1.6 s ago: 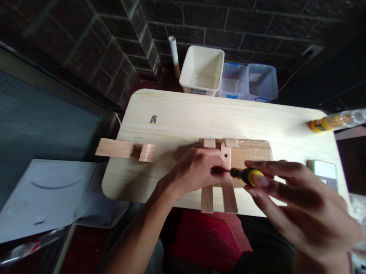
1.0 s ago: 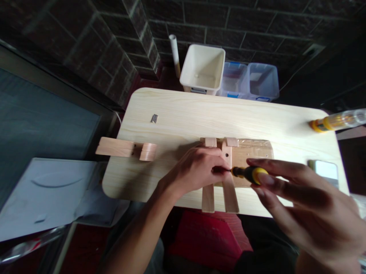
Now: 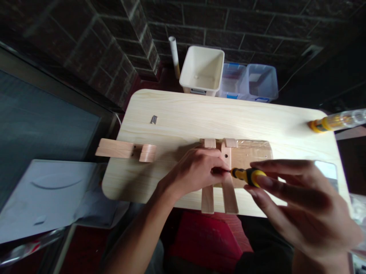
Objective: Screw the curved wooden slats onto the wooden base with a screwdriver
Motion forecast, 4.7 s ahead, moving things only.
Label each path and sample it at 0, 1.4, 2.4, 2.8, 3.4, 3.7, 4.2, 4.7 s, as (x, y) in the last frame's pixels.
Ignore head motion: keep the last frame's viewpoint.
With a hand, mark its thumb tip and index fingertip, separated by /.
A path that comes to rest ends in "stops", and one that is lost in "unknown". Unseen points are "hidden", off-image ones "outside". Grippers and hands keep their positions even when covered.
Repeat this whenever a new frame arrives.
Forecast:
right hand: (252, 192)/(253, 182) (256, 187)/(258, 180) (255, 196)/(247, 187) (254, 191)/(248, 187) (258, 192)/(250, 188) (253, 186)/(246, 178) (255, 190)/(251, 181) (258, 192)/(251, 185)

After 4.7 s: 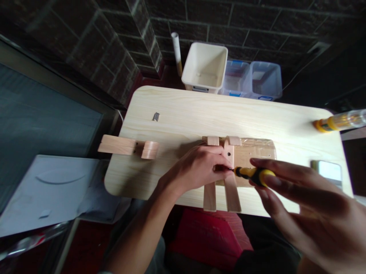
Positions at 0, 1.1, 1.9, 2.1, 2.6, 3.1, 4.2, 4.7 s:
yellow and black screwdriver: (253, 174) (249, 179) (247, 175) (250, 175) (250, 174) (251, 172) (248, 174) (246, 176)
right hand: (262, 191)/(256, 183) (257, 196)/(251, 189) (255, 191)/(250, 183) (259, 194)/(252, 185) (258, 192)/(252, 186) (259, 191)/(253, 180) (276, 198)/(257, 179) (266, 196)/(255, 180)

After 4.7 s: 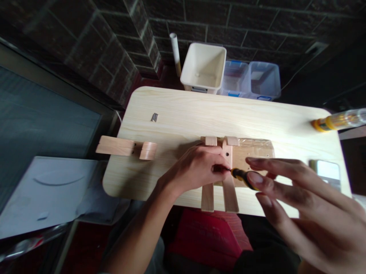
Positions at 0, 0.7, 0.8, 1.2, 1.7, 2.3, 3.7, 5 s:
yellow and black screwdriver: (243, 177) (242, 176) (241, 176) (248, 184) (270, 175) (244, 177) (249, 175) (250, 174)
left hand: (225, 171)/(228, 174) (225, 171)/(228, 173) (225, 171)/(228, 173) (222, 168)/(224, 173) (223, 169)/(221, 167) (217, 173)/(226, 174) (226, 172)/(228, 177) (224, 173)/(232, 171)
right hand: (263, 197)/(251, 181) (257, 198)/(247, 184) (256, 197)/(247, 184) (257, 198)/(240, 181) (275, 194)/(255, 185) (250, 192)/(233, 168) (256, 195)/(251, 179) (254, 190)/(250, 171)

